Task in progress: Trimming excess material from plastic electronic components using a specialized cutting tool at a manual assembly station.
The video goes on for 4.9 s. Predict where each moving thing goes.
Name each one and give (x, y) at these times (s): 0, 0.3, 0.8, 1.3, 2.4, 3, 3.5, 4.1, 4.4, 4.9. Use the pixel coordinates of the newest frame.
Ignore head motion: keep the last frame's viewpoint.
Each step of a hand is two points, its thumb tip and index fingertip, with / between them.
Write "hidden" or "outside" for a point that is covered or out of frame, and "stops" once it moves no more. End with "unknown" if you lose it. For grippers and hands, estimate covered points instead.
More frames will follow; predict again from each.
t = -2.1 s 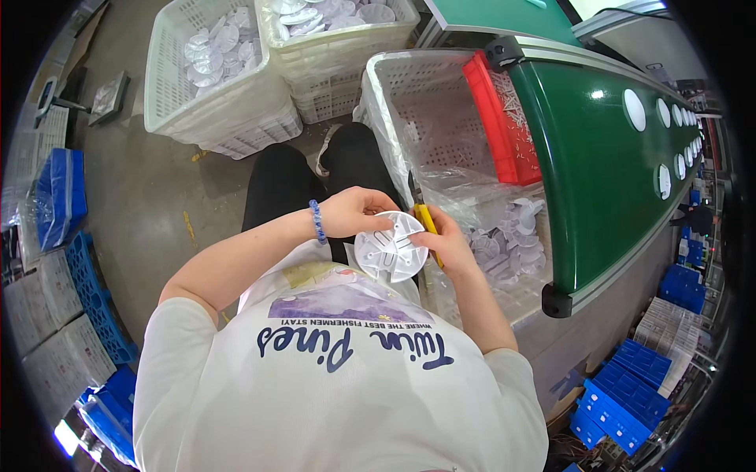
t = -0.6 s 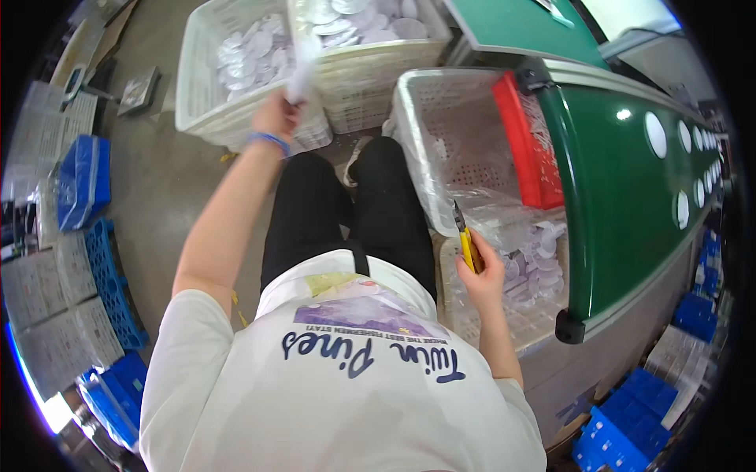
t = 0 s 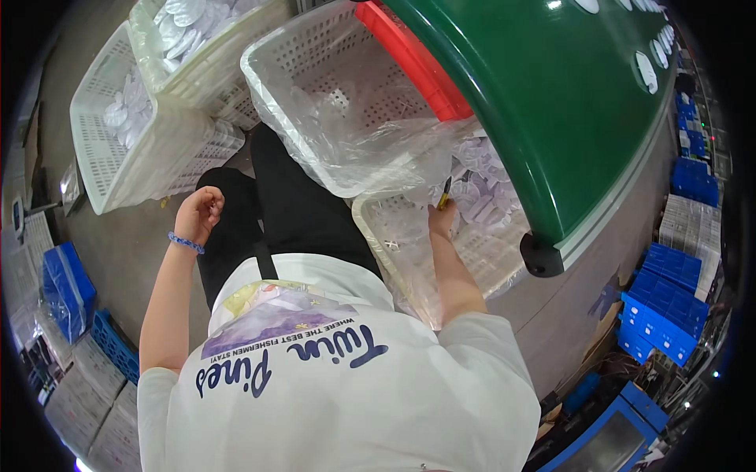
yellow-handled cutters: (444, 197) (440, 195) (353, 270) (341, 203) (316, 222) (309, 222) (338, 213) (604, 17) outside outside
white notched plastic disc: hidden hidden (344, 224) (305, 234) (306, 205) (298, 220) (150, 120) hidden hidden hidden
white round plastic disc: (587, 2) (587, 2) (587, 2) (587, 2) (587, 2) (587, 2) (587, 2) (587, 2) outside outside
left hand: (210, 192)/(217, 194) (229, 196)/(239, 196) (330, 208)/(339, 201) (283, 203)/(301, 195) (284, 221)/(284, 184) (279, 213)/(284, 194) (145, 146)/(155, 144) (229, 185)/(239, 190) (226, 212)/(235, 225) (284, 153)/(290, 168)
right hand: (430, 207)/(444, 201) (426, 195)/(444, 190) (367, 262)/(360, 253) (328, 223)/(335, 203) (342, 238)/(326, 204) (332, 234)/(312, 211) (342, 230)/(335, 197) (581, 3)/(603, 19) outside/(587, 8) outside

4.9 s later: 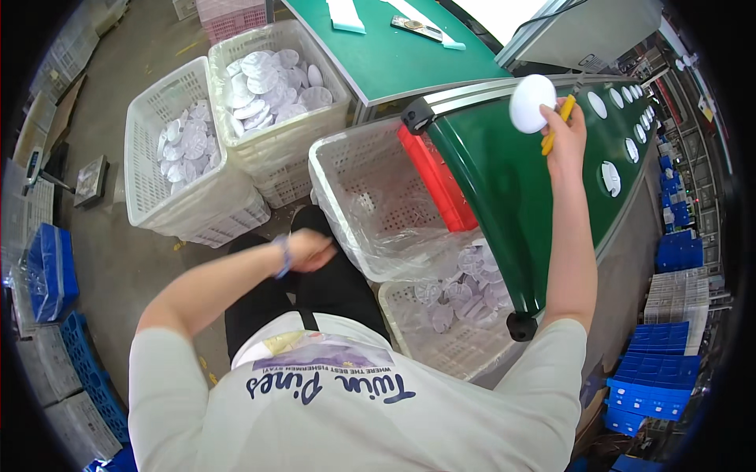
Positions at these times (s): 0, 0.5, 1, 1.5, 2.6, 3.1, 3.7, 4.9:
yellow-handled cutters: (563, 116) (359, 298) (345, 280) (335, 291) (587, 206) (608, 175) (532, 168) (341, 287)
white round plastic disc: (533, 104) (368, 251) (336, 278) (326, 291) hidden hidden hidden hidden
white notched plastic disc: (611, 178) (611, 178) (611, 178) (611, 178) (611, 178) (605, 184) (493, 211) (330, 294)
left hand: (329, 237)/(331, 251) (354, 258)/(357, 225) (317, 279)/(323, 253) (313, 275)/(315, 267) (336, 258)/(336, 273) (291, 280)/(300, 276) (329, 239)/(344, 243) (312, 279)/(323, 271)
right hand: (544, 106)/(556, 101) (385, 291)/(372, 279) (372, 299)/(354, 267) (354, 306)/(342, 281) (577, 221)/(590, 206) (604, 186)/(613, 179) (522, 194)/(523, 165) (370, 305)/(355, 274)

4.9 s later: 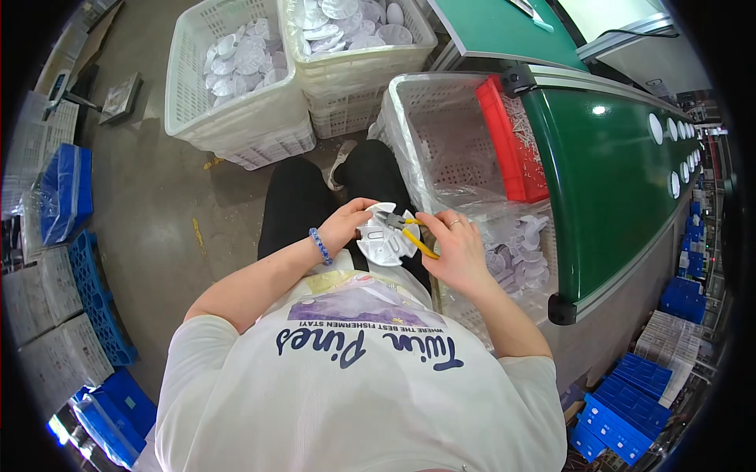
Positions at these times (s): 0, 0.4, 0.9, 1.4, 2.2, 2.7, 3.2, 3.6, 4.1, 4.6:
yellow-handled cutters: (406, 229) (403, 225) (390, 223) (461, 229) (497, 242) (491, 263) (435, 272) (425, 234) (407, 234) (457, 244)
white notched plastic disc: (387, 235) (391, 224) (383, 222) (282, 78) hidden hidden hidden hidden hidden hidden
white notched plastic disc: hidden hidden hidden hidden hidden (485, 254) (429, 226) (406, 225) (399, 231) (350, 131)
left hand: (371, 215)/(381, 209) (370, 219)/(382, 201) (367, 205)/(374, 196) (264, 95)/(272, 91) (292, 191)/(299, 191) (387, 204)/(388, 216) (403, 221)/(407, 222) (385, 225)/(391, 212) (383, 225)/(389, 212) (329, 132)/(330, 143)
right hand: (431, 253)/(425, 218) (430, 248)/(421, 213) (414, 242)/(406, 213) (455, 244)/(465, 221) (485, 240)/(501, 247) (483, 267)/(496, 263) (440, 265)/(451, 252) (436, 253)/(447, 227) (426, 250)/(426, 221) (446, 258)/(458, 236)

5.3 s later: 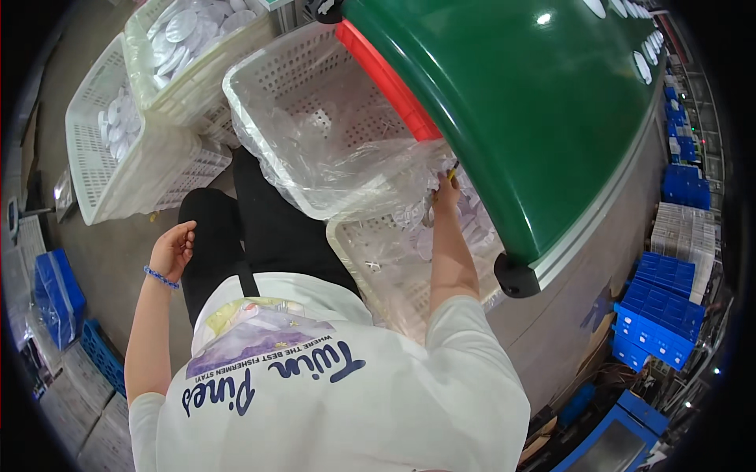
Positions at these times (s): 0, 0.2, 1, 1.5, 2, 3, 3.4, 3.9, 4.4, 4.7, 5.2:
yellow-handled cutters: (450, 176) (447, 179) (317, 251) (277, 256) (268, 255) (417, 232) (433, 238) (461, 247) (334, 220) (316, 213) (313, 208)
white notched plastic disc: hidden hidden (286, 207) (264, 250) (266, 253) hidden hidden hidden hidden hidden hidden
white notched plastic disc: hidden hidden hidden hidden hidden hidden hidden (429, 229) (284, 238) (271, 238) (268, 229)
left hand: (185, 227)/(193, 224) (185, 222)/(193, 220) (273, 242)/(278, 227) (239, 235)/(253, 218) (247, 258)/(252, 224) (151, 179)/(163, 175) (176, 223)/(185, 228) (235, 229)/(250, 226) (257, 243)/(266, 237) (244, 231)/(251, 232) (248, 240)/(256, 223)
right hand: (437, 175)/(445, 171) (439, 174)/(445, 169) (305, 275)/(306, 240) (302, 275)/(279, 243) (301, 268)/(268, 236) (408, 242)/(422, 230) (420, 193)/(417, 191) (437, 247)/(460, 236) (315, 243)/(326, 204) (302, 231)/(308, 199) (296, 229)/(305, 198)

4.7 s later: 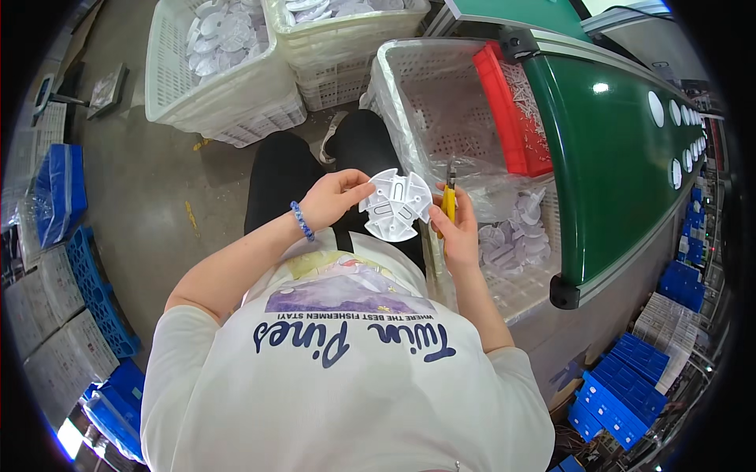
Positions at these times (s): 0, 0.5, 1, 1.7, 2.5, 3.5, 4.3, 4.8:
yellow-handled cutters: (449, 199) (443, 194) (448, 164) (396, 193) (441, 199) hidden (464, 218) (441, 208)
white notched plastic disc: (396, 204) (393, 196) (389, 195) (385, 196) (247, 32) hidden hidden hidden
white notched plastic disc: hidden hidden hidden hidden hidden hidden (422, 218) (402, 218)
left hand: (371, 189)/(370, 192) (372, 198)/(378, 186) (378, 178)/(383, 168) (370, 191)/(375, 166) (239, 62)/(252, 61) (281, 164)/(288, 169) (398, 210)/(400, 209) (383, 205)/(389, 202)
right hand: (434, 209)/(442, 185) (426, 205)/(435, 183) (433, 191)/(442, 157) (422, 218)/(411, 178) (431, 219)/(443, 191) (457, 216)/(468, 222) (444, 231)/(457, 214) (425, 227)/(428, 203)

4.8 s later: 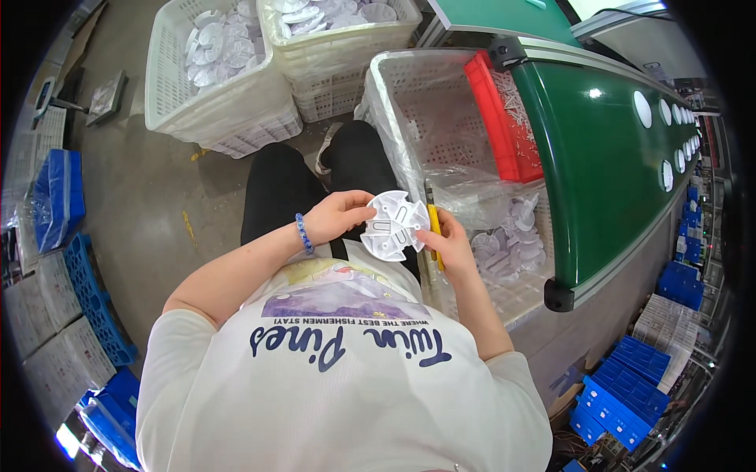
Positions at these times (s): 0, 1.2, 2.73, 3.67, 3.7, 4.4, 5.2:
yellow-handled cutters: (432, 215) (391, 228) (418, 216) (452, 261) (451, 262) (460, 230) (442, 214)
white notched plastic disc: (395, 225) (371, 220) (269, 74) hidden hidden hidden hidden
white notched plastic disc: hidden hidden hidden (455, 256) (454, 256) (425, 252) (397, 214)
left hand: (376, 213)/(382, 210) (368, 202)/(373, 190) (259, 94)/(270, 102) (311, 164)/(314, 176) (311, 164)/(314, 176) (403, 233)/(403, 228) (374, 212)/(380, 204)
right hand: (418, 234)/(420, 211) (401, 247)/(399, 215) (418, 241)/(422, 205) (457, 265)/(458, 259) (457, 266)/(458, 260) (445, 246)/(449, 227) (422, 231)/(442, 206)

